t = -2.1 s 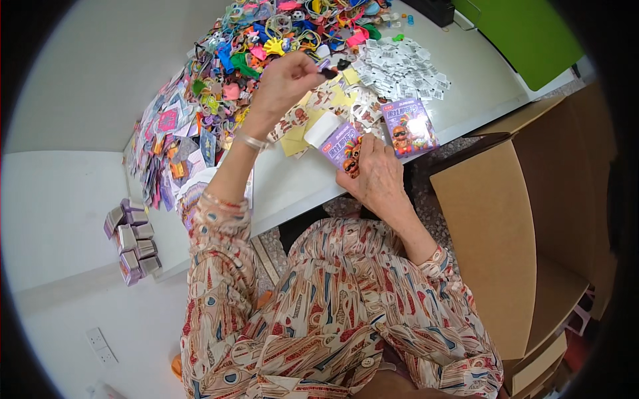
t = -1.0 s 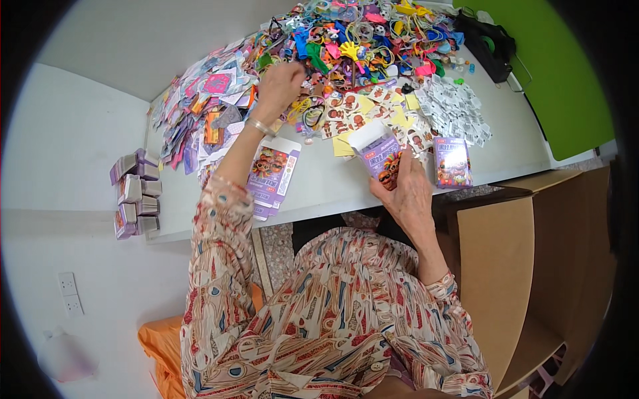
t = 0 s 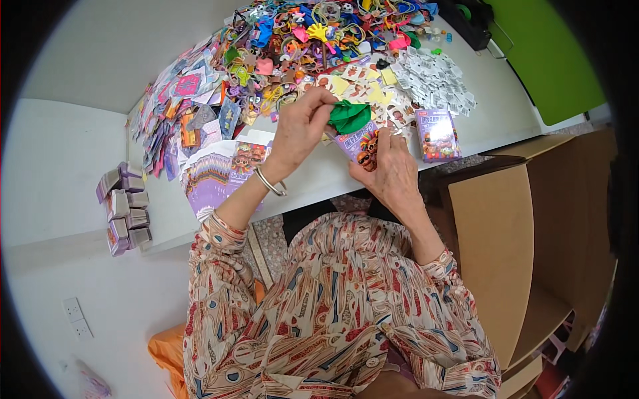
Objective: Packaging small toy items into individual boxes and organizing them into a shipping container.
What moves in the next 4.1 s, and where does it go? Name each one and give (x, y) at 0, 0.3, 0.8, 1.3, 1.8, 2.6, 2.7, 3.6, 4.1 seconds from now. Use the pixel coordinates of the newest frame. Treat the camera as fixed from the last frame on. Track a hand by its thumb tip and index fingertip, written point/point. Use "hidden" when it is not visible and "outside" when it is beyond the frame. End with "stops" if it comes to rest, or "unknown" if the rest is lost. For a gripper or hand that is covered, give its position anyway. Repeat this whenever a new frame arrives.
purple cartoon toy box: (361, 146) (367, 147) (362, 146) (352, 148) (358, 155) (323, 162) (328, 168) (344, 174) (318, 185)
left hand: (333, 108)/(334, 102) (357, 140)/(353, 130) (354, 150)/(349, 147) (351, 153)/(348, 138) (347, 156)/(346, 135) (308, 152)/(311, 140) (314, 158)/(314, 143) (351, 169)/(346, 148) (305, 176)/(308, 157)
right hand: (357, 164)/(385, 130) (359, 165)/(389, 126) (356, 169)/(384, 129) (341, 164)/(369, 115) (346, 172)/(363, 127) (329, 188)/(343, 136) (333, 191)/(348, 139) (345, 198)/(360, 157) (333, 206)/(339, 165)

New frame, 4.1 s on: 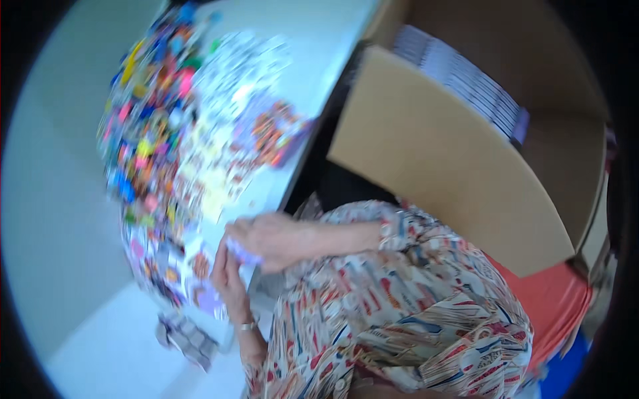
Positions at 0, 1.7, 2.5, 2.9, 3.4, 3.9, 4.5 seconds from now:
purple cartoon toy box: (243, 251) (252, 244) (251, 241) (247, 240) (248, 237) (250, 232) (264, 215)
left hand: (231, 253)/(223, 236) (234, 239)/(236, 227) (236, 248)/(231, 229) (228, 243)/(230, 235) (230, 247)/(231, 238) (232, 240)/(236, 235) (239, 228)/(242, 216)
right hand: (265, 256)/(239, 228) (276, 250)/(244, 212) (274, 254)/(241, 210) (269, 250)/(239, 210) (273, 248)/(242, 204) (273, 241)/(243, 201) (276, 227)/(250, 180)

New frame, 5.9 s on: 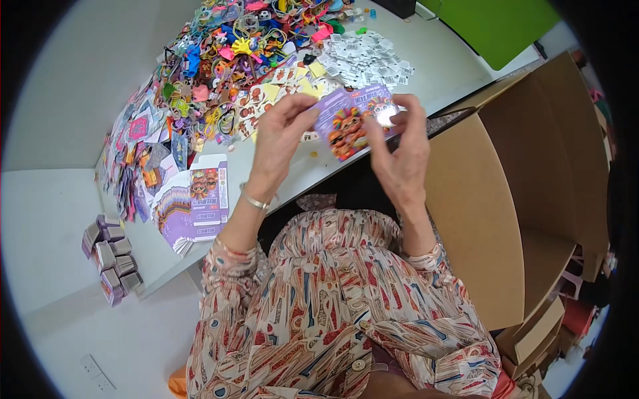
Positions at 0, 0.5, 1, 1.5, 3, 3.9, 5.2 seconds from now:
purple cartoon toy box: (341, 125) (376, 105) (393, 94) (384, 95) stops
purple cartoon toy box: (208, 196) (208, 196) (208, 196) (213, 184) (284, 180) (291, 186) (301, 198)
left hand: (316, 112)/(316, 104) (364, 109)/(356, 94) (351, 141)/(342, 114) (222, 208)/(197, 192) (264, 192)/(258, 171) (276, 196)/(266, 162) (274, 196)/(276, 179)
right hand: (360, 125)/(395, 97) (366, 131)/(396, 102) (385, 116)/(409, 86) (362, 115)/(393, 75) (277, 200)/(272, 174) (288, 205)/(287, 181) (289, 212)/(293, 187)

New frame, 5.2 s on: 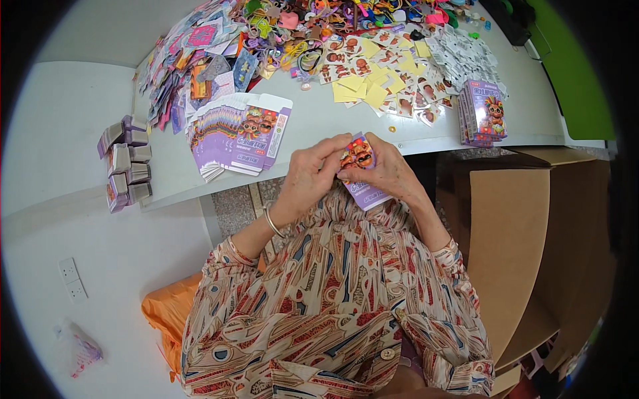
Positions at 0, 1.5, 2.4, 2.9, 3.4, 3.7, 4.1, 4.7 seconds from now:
purple cartoon toy box: (362, 168) (370, 120) (370, 120) (367, 127) (394, 122) (394, 123) (399, 122) (407, 115)
blue picture card: (245, 68) (231, 44) (335, 87) hidden hidden hidden hidden hidden
left hand: (337, 154)/(345, 138) (228, 49)/(217, 32) (309, 97)/(297, 87) (328, 116)/(328, 108) (322, 82)/(324, 76) (320, 73)/(319, 66) (338, 60)/(335, 58) (352, 51)/(354, 43)
right hand: (344, 177)/(355, 152) (361, 142)/(387, 105) (364, 143)/(395, 100) (367, 148)/(391, 104) (389, 145)/(420, 108) (390, 144)/(420, 109) (395, 145)/(425, 112) (403, 139)/(434, 107)

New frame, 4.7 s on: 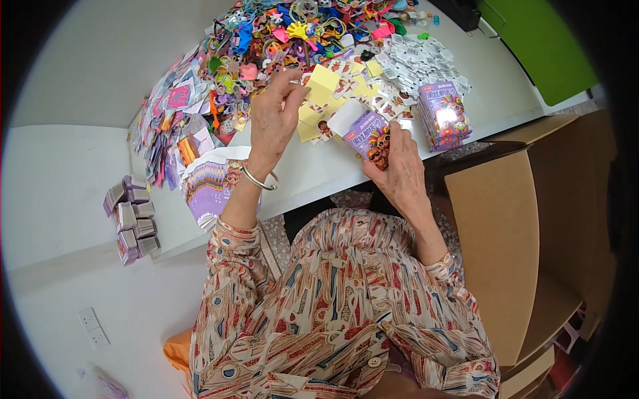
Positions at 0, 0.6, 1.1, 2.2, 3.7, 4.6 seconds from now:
purple cartoon toy box: (369, 138) (367, 138) (355, 129) (386, 145) (370, 123) (373, 94)
yellow-backed sticker: hidden (338, 135) (299, 83) hidden hidden hidden
left hand: (303, 91)/(304, 82) (325, 124)/(330, 118) (290, 81)/(293, 79) (388, 74)/(381, 66) (371, 76)/(369, 78) (352, 63)/(354, 57)
right hand: (371, 161)/(394, 123) (369, 167)/(360, 118) (352, 159)/(373, 109) (383, 170)/(410, 134) (367, 151)/(396, 103) (370, 117)/(393, 85)

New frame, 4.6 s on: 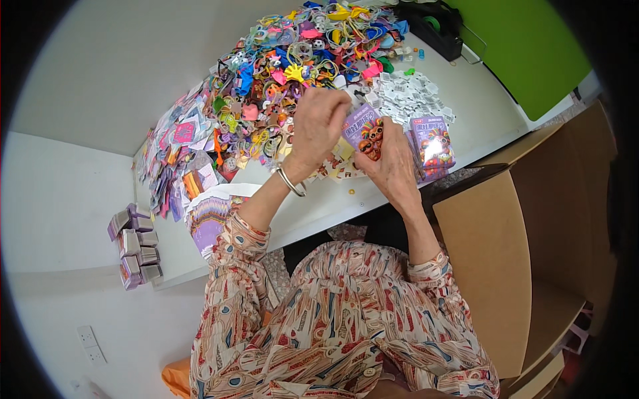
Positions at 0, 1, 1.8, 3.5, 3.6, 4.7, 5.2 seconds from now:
purple cartoon toy box: (365, 133) (363, 144) (343, 156) (338, 165) (336, 165) (335, 169) (336, 172)
thin yellow loop toy: hidden hidden (324, 130) (316, 147) (314, 147) hidden hidden
left hand: (346, 105)/(348, 99) (261, 80)/(264, 84) (320, 132)/(318, 128) (274, 142)/(270, 141) (283, 141)/(280, 139) (315, 156)/(316, 151) (322, 168)/(325, 151)
right hand: (362, 154)/(383, 124) (361, 167)/(380, 130) (345, 177)/(360, 142) (338, 187)/(356, 151) (338, 187)/(354, 151) (335, 190)/(350, 153) (325, 196)/(349, 142)

